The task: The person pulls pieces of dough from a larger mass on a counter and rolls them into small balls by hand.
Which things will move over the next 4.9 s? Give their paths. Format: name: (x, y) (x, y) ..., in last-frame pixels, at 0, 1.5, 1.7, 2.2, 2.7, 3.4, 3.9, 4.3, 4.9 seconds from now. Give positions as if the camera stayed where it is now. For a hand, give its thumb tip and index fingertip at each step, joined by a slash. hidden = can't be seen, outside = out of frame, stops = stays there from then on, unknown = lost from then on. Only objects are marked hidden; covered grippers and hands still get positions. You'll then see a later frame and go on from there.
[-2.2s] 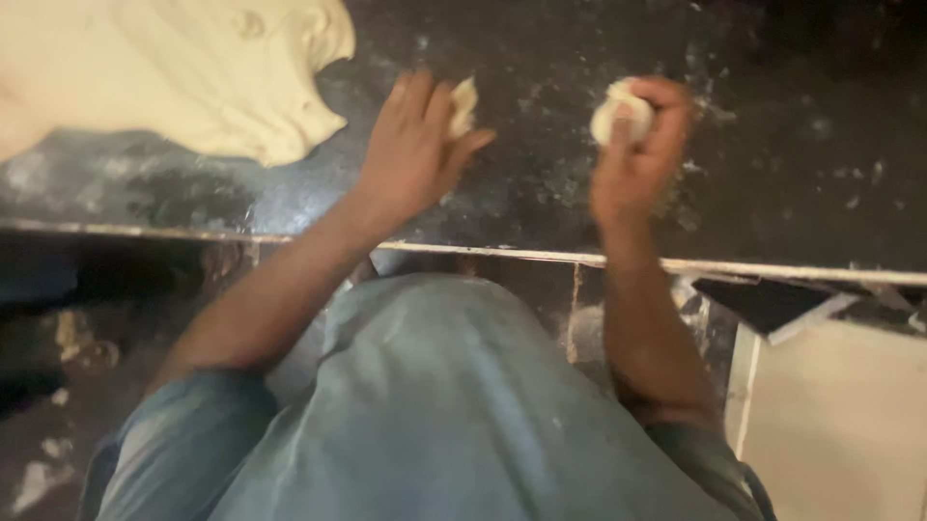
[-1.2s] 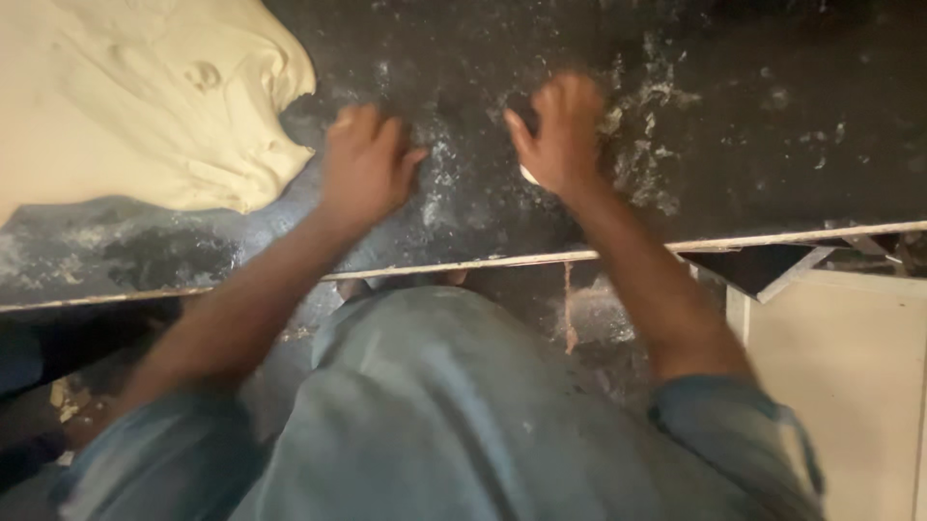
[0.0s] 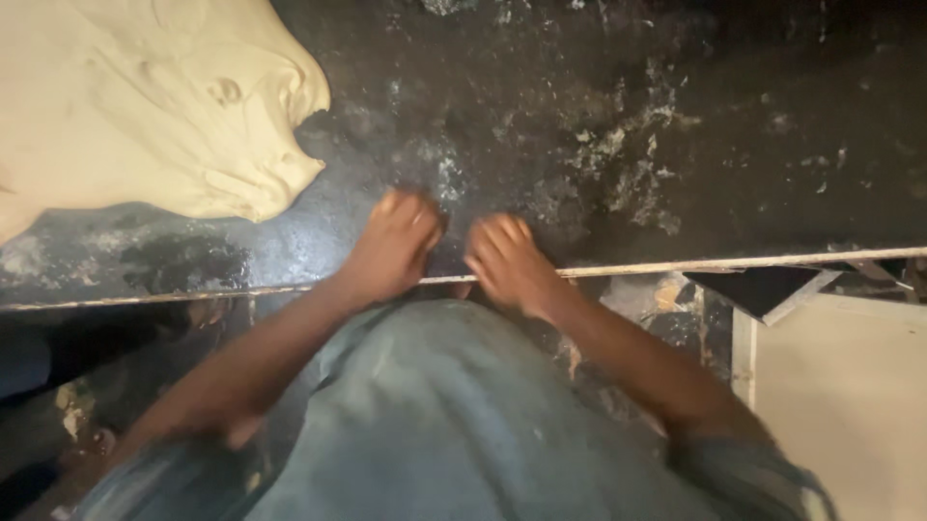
small dough ball: hidden (397, 224) (389, 220) (388, 221) (400, 257) (138, 335) (358, 229) hidden hidden
small dough ball: hidden (528, 274) (523, 165) (511, 159) (506, 205) (506, 205) (506, 205) (546, 271) (545, 187)
left hand: (430, 239)/(432, 222) (392, 216)/(383, 196) (400, 222)/(385, 201) (410, 235)/(403, 202) (411, 245)/(410, 203) (107, 286)/(151, 319) (380, 211)/(366, 214) (384, 265)/(364, 249) (394, 206)/(375, 187)
right hand: (479, 257)/(485, 244) (512, 266)/(512, 253) (498, 172)/(515, 163) (485, 161)/(507, 151) (458, 247)/(456, 228) (281, 239)/(248, 198) (462, 160)/(475, 163) (527, 272)/(536, 262) (520, 188)/(538, 171)

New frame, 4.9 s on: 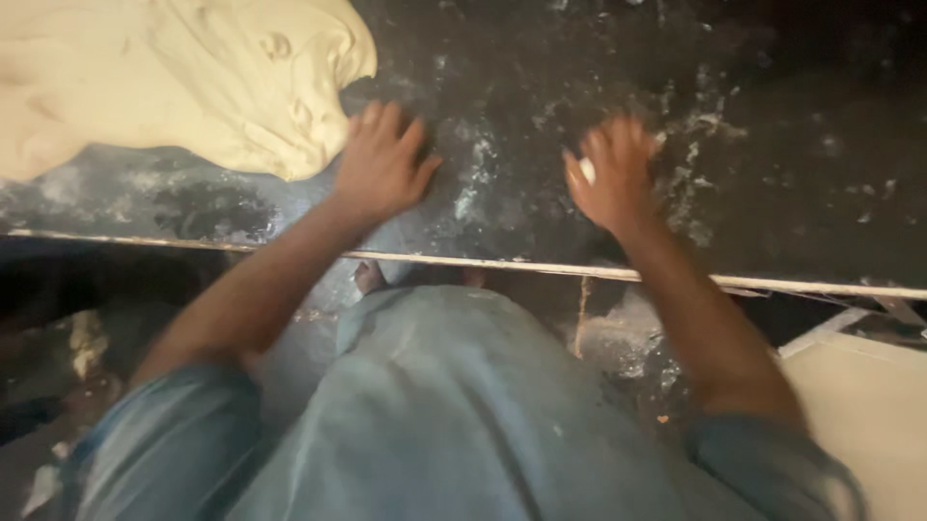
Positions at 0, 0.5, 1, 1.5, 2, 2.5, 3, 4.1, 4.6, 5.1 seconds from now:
small dough ball: hidden hidden hidden hidden (429, 209) (407, 207) (398, 217) hidden outside outside
small dough ball: (588, 169) (572, 172) (588, 160) (586, 149) (569, 195) (575, 140) outside outside outside outside
left hand: (438, 172)/(420, 151) (443, 172)/(433, 157) (452, 160)/(437, 133) (471, 167)/(451, 147) (467, 214)/(464, 198) (463, 187)/(444, 154) (464, 177)/(443, 141) (420, 133)/(393, 106) (430, 124)/(399, 99) (432, 126)/(401, 105)
right hand: (563, 168)/(584, 152) (549, 167)/(565, 154) (564, 154)/(583, 144) (556, 141)/(577, 132) (659, 177)/(661, 169) (554, 151)/(569, 102) outside unknown

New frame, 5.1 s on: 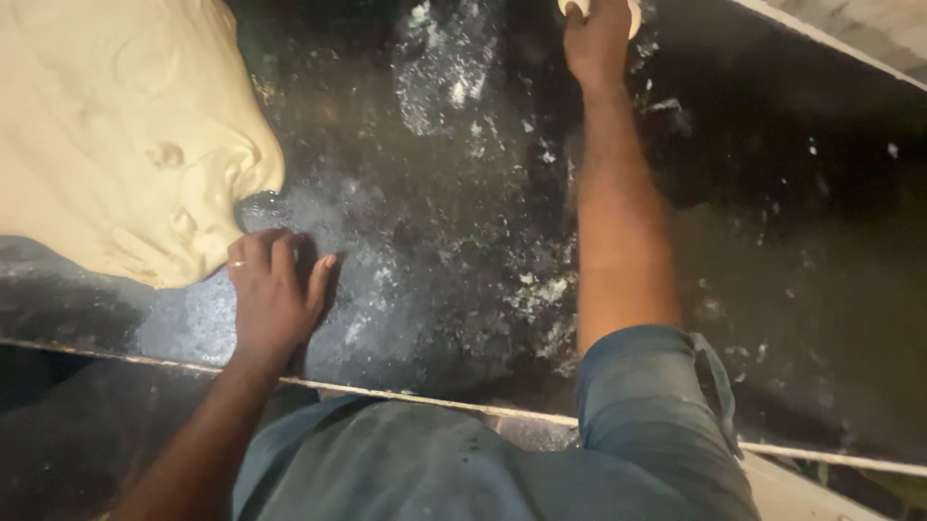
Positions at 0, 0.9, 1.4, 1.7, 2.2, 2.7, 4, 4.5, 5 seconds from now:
small dough ball: (574, 6) (194, 64) (194, 64) (194, 64) (194, 64) (194, 64) hidden hidden hidden
small dough ball: hidden hidden hidden (263, 317) (557, 331) (384, 328) (447, 299) (452, 366) (456, 382)
small dough ball: hidden hidden hidden hidden hidden (238, 338) (273, 250) (256, 332) hidden
left hand: (331, 260)/(300, 238) (169, 309)/(184, 314) (90, 292)/(95, 259) (206, 334)/(206, 274) (190, 280)/(129, 236) (262, 332)/(266, 342) (299, 299)/(278, 242) (271, 328)/(261, 320) (319, 346)/(301, 329)
right hand: (574, 6)/outside (318, 317)/(321, 303) (177, 274)/(193, 244) (251, 319)/(268, 302) (598, 352)/(558, 309) (378, 319)/(378, 318) (460, 283)/(448, 283) (454, 346)/(453, 332) (429, 369)/(451, 355)

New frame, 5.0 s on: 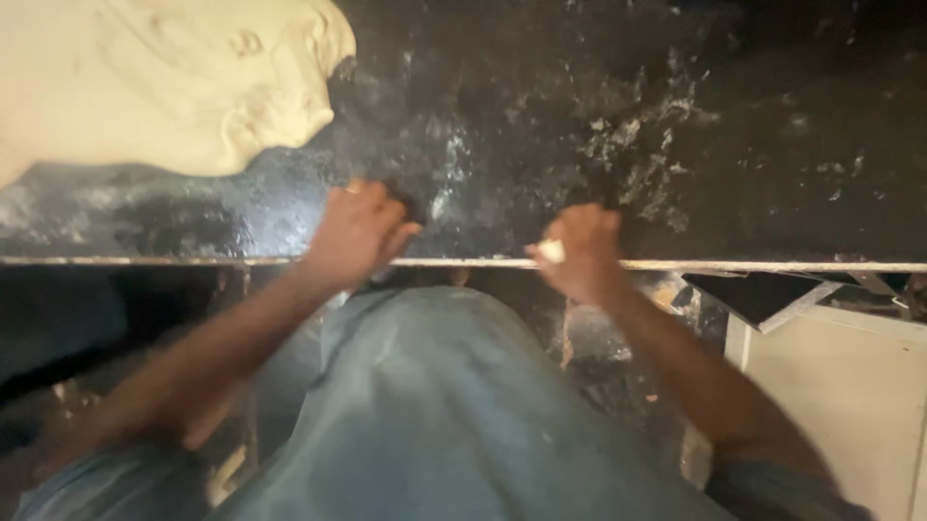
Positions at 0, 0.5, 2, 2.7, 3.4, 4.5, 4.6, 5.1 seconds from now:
small dough ball: (552, 252) (543, 265) (562, 222) (543, 120) hidden (530, 206) (521, 208) (464, 225)
left hand: (421, 220)/(400, 206) (414, 262)/(405, 244) (377, 208)/(379, 191) (436, 145)/(415, 124) (423, 208)/(425, 201) (393, 179)/(379, 172) (414, 202)/(416, 194) (440, 206)/(441, 206)
right hand: (524, 241)/(543, 227) (535, 265)/(542, 242) (540, 215)/(546, 200) (513, 122)/(536, 115) (497, 230)/(500, 217) (507, 205)/(516, 182) (501, 213)/(514, 187) (446, 226)/(453, 206)

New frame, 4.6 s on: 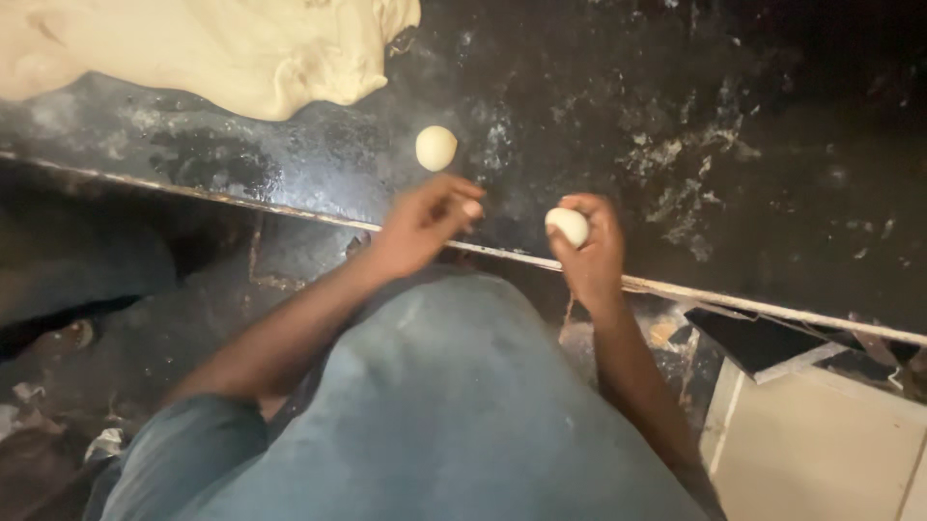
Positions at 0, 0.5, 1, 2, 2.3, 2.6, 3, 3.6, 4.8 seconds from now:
small dough ball: (566, 226) (511, 234) (590, 216) (592, 188) (592, 179) (598, 186) (607, 197) (620, 212) outside
small dough ball: (436, 148) (436, 148) (436, 148) hidden hidden hidden hidden hidden (469, 158)
left hand: (469, 206)/(470, 199) (491, 213)/(491, 213) (420, 129)/(410, 126) (480, 217)/(484, 205) (474, 173)/(459, 155) (455, 242)/(464, 233) (478, 222)/(487, 210) (539, 194)/(525, 188) (559, 114)/(554, 94)
right hand: (547, 228)/(564, 205) (493, 233)/(504, 215) (571, 208)/(584, 203) (513, 237)/(530, 223) (567, 173)/(588, 164) (541, 275)/(545, 260) (520, 239)/(531, 230) (648, 200)/(639, 196) outside

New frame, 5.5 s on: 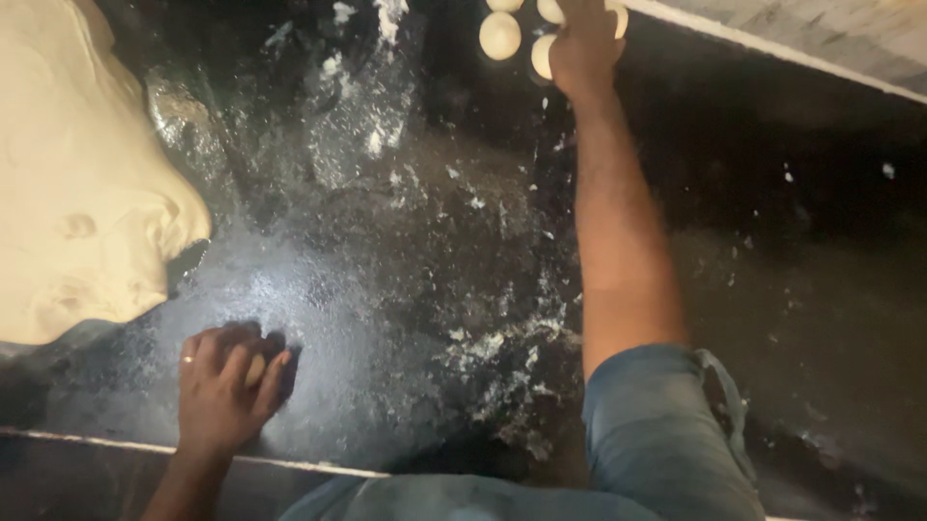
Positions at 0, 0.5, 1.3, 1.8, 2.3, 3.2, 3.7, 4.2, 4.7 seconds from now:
small dough ball: (614, 19) (584, 26) (584, 26) (584, 26) (584, 26) (584, 26) (584, 26) (584, 26) hidden
small dough ball: (255, 369) (387, 303) (624, 24) (624, 24) (624, 24) (624, 24) hidden hidden hidden
torn dough piece: hidden hidden hidden hidden hidden (313, 494) (488, 417) (439, 421) (371, 461)
left hand: (283, 355)/(267, 343) (314, 339)/(338, 293) (221, 379)/(196, 368) (177, 475)/(169, 467) outside (78, 486)/(73, 432) outside (133, 421)/(105, 410) outside
right hand: (571, 24)/(567, 2) (378, 355)/(361, 317) (647, 63)/(649, 60) (277, 393)/(277, 388) outside (303, 505)/(303, 490) (513, 452)/(504, 417) (459, 416)/(455, 413) (421, 506)/(407, 454)

